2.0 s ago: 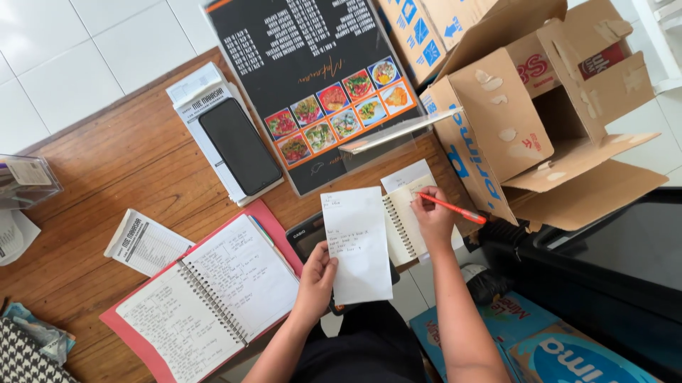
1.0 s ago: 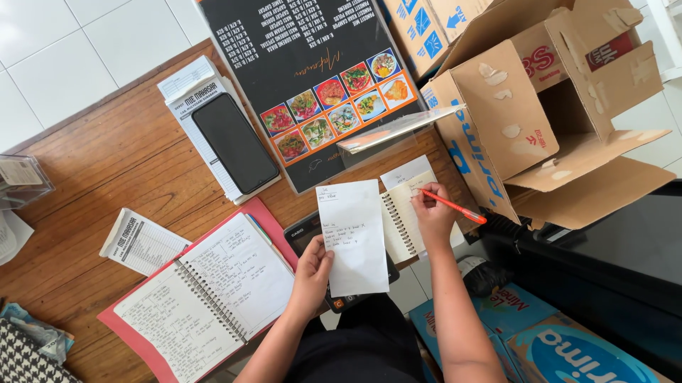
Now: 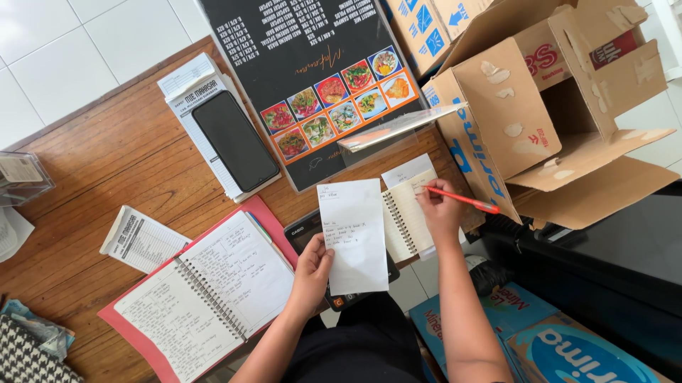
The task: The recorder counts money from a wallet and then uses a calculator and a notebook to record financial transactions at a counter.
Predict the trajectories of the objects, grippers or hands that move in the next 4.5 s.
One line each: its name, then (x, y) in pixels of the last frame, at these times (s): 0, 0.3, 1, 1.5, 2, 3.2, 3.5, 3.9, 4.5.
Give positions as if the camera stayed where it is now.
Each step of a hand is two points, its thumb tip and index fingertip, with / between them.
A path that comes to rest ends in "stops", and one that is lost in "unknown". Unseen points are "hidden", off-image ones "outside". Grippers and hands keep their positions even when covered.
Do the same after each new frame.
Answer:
red pen: (462, 199) (461, 201) (461, 202) (464, 203) (465, 201) (291, 260) (292, 252) (285, 256) (252, 301)
white handwritten paper slip: (354, 237) (355, 235) (354, 236) (352, 236) (351, 235) (253, 274) (253, 274) (253, 274) (247, 279)
left hand: (333, 248)/(339, 235) (333, 250)/(340, 236) (334, 249)/(340, 236) (332, 248)/(338, 235) (331, 249)/(338, 236) (254, 289)/(217, 257) (254, 297)/(218, 259) (254, 297)/(219, 258) (243, 289)/(203, 261)
right hand: (423, 189)/(428, 185) (421, 191)/(427, 187) (424, 189)/(429, 185) (426, 188)/(432, 185) (427, 186)/(433, 183) (257, 263)/(259, 257) (261, 259)/(264, 254) (258, 264)/(259, 257) (245, 274)/(235, 258)

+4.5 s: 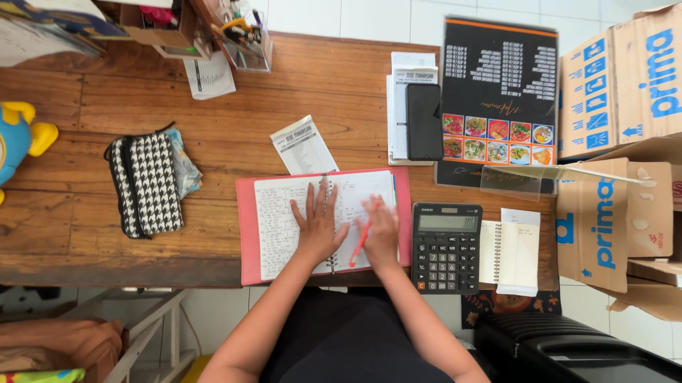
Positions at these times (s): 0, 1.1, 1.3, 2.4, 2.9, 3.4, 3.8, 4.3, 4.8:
red pen: (360, 242) (375, 207) (375, 207) (373, 206) (374, 209) (374, 208) (382, 204) stops
left hand: (349, 229)/(337, 189) (337, 214)/(337, 191) stops
right hand: (363, 218)/(368, 200) (345, 202)/(348, 198) (344, 202)/(349, 198) (346, 200)/(349, 195) (345, 201)/(350, 196) (347, 199)/(351, 195) stops

